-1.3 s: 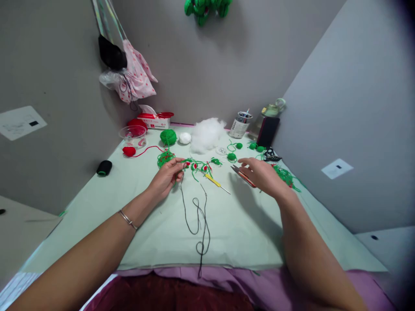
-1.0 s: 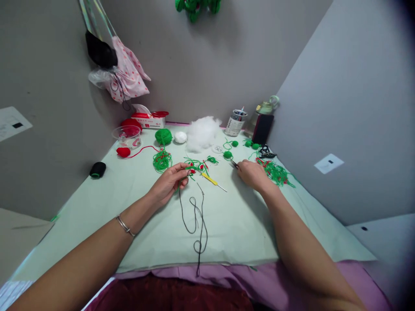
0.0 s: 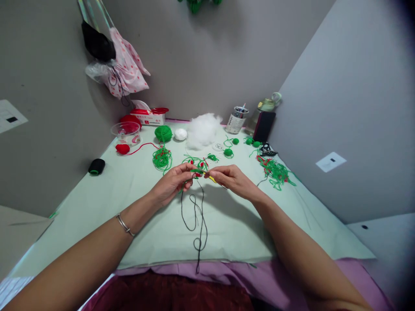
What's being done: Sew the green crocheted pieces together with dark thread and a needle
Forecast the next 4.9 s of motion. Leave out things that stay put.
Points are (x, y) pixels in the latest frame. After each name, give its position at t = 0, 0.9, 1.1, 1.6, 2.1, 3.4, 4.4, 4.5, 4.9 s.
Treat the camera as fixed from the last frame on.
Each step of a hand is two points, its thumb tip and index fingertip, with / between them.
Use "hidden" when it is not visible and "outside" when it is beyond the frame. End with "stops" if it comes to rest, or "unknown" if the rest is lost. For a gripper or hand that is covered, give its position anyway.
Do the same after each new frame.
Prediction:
small green and red crocheted piece: (197, 173) (191, 167) (190, 166) (189, 165) (192, 168) (197, 176) (199, 175) stops
needle with dark thread: (196, 219) (196, 219) (196, 219) (197, 218) (196, 216) (194, 214) (193, 204) stops
orange thread snips: (209, 175) (230, 172) (235, 172) stops
left hand: (198, 174)/(197, 173) (192, 168)/(190, 165) (191, 168)/(189, 165) (190, 166)/(187, 164) (193, 169)/(189, 167) (200, 177)/(196, 177) (200, 174)/(197, 174) stops
right hand: (210, 172)/(205, 181) (221, 172)/(219, 173) (203, 239)/(199, 241) (204, 185)/(204, 188) (202, 179)/(202, 177) (200, 175)/(202, 175) unknown

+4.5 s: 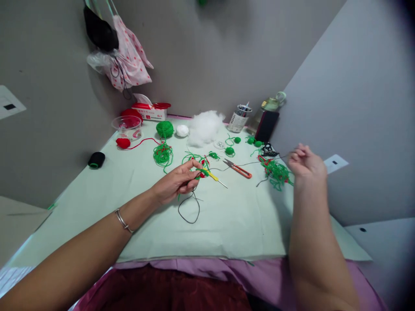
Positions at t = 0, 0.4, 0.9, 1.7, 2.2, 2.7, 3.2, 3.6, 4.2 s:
needle with dark thread: (193, 200) (193, 200) (232, 167) (235, 176) (213, 185) (216, 183) (223, 179) (216, 187) (217, 182)
left hand: (202, 171)/(200, 171) (203, 170)/(201, 172) (203, 173)/(202, 174) (203, 174)/(202, 175) (205, 173)/(203, 175) (205, 174)/(203, 174) (205, 172)/(201, 172) (205, 180)/(207, 170) (201, 168)/(197, 171)
right hand: (287, 135)/(287, 149) (208, 174)/(205, 186) (256, 146)/(248, 150) (243, 164)/(243, 170) (208, 177)/(208, 187) (209, 175)/(211, 184) (221, 159)/(216, 169) (209, 172)/(214, 182) (217, 166)/(216, 168)

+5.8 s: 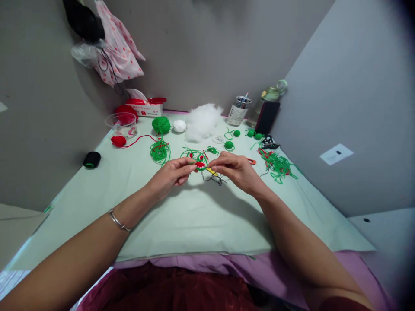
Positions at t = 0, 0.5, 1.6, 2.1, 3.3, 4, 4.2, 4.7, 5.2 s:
small green and red crocheted piece: (200, 165) (201, 165) (202, 166) (200, 165) (196, 169) (190, 157) stops
needle with dark thread: (215, 178) (219, 176) (214, 179) (213, 178) (201, 182) (198, 176) (197, 174) (234, 157) (226, 185)
left hand: (198, 166)/(198, 169) (199, 165)/(195, 170) (201, 168)/(196, 171) (199, 166)/(196, 167) (199, 170)/(191, 171) (190, 159)/(184, 161) (194, 161)/(187, 165) (192, 160)/(186, 163) (192, 159)/(189, 160)

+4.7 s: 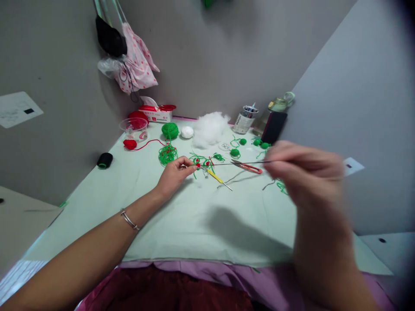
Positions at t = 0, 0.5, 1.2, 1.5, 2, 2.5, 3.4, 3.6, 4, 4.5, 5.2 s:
small green and red crocheted piece: (198, 166) (200, 164) (205, 166) (203, 166) (201, 167) (203, 164) (202, 167) (202, 167) (201, 168) (195, 166) (163, 139)
needle with dark thread: (241, 166) (232, 192) (222, 219) (220, 219) (216, 220) (220, 217) (218, 218) (218, 218) (219, 216) (221, 213) (228, 204)
left hand: (198, 166)/(192, 169) (199, 164)/(196, 166) (204, 169)/(200, 171) (202, 168)/(198, 169) (199, 170)/(194, 171) (202, 165)/(196, 169) (203, 166)/(199, 166) (202, 166)/(200, 165) (203, 169)/(200, 168) (197, 163)/(193, 165) (165, 137)/(161, 138)

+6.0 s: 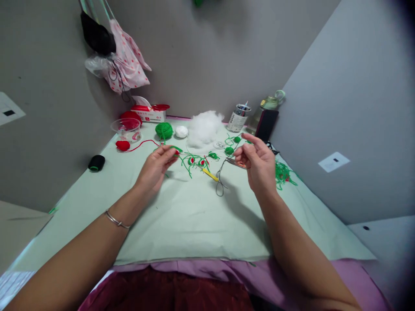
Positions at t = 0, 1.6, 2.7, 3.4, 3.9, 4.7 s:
small green and red crocheted piece: (176, 150) (179, 145) (191, 162) (197, 164) (196, 167) (190, 164)
needle with dark thread: (220, 177) (227, 209) (212, 203) (211, 202) (210, 203) (207, 197)
left hand: (175, 149)/(173, 149) (179, 146)/(176, 143) (196, 165)/(188, 162) (194, 160)/(197, 164) (199, 169)/(195, 169) (191, 164)/(186, 165)
right hand: (243, 144)/(241, 137) (268, 154)/(265, 158) (207, 173)/(201, 174) (203, 167)/(202, 168) (200, 166)/(200, 172) (234, 148)/(231, 149)

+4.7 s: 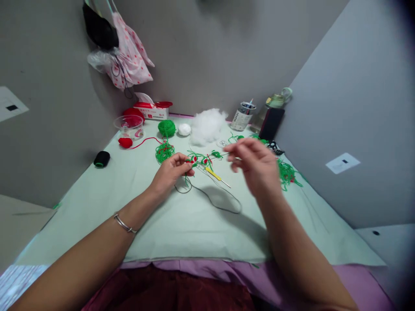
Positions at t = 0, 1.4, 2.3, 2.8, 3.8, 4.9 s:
small green and red crocheted piece: (193, 162) (188, 160) (196, 166) (194, 162) (201, 171) (205, 176)
needle with dark thread: (211, 197) hidden (214, 181) (212, 197) stops
left hand: (195, 163)/(190, 163) (188, 161)/(184, 160) (197, 167)/(196, 167) (196, 164)/(192, 163) (201, 170)/(199, 169) (204, 175)/(205, 175)

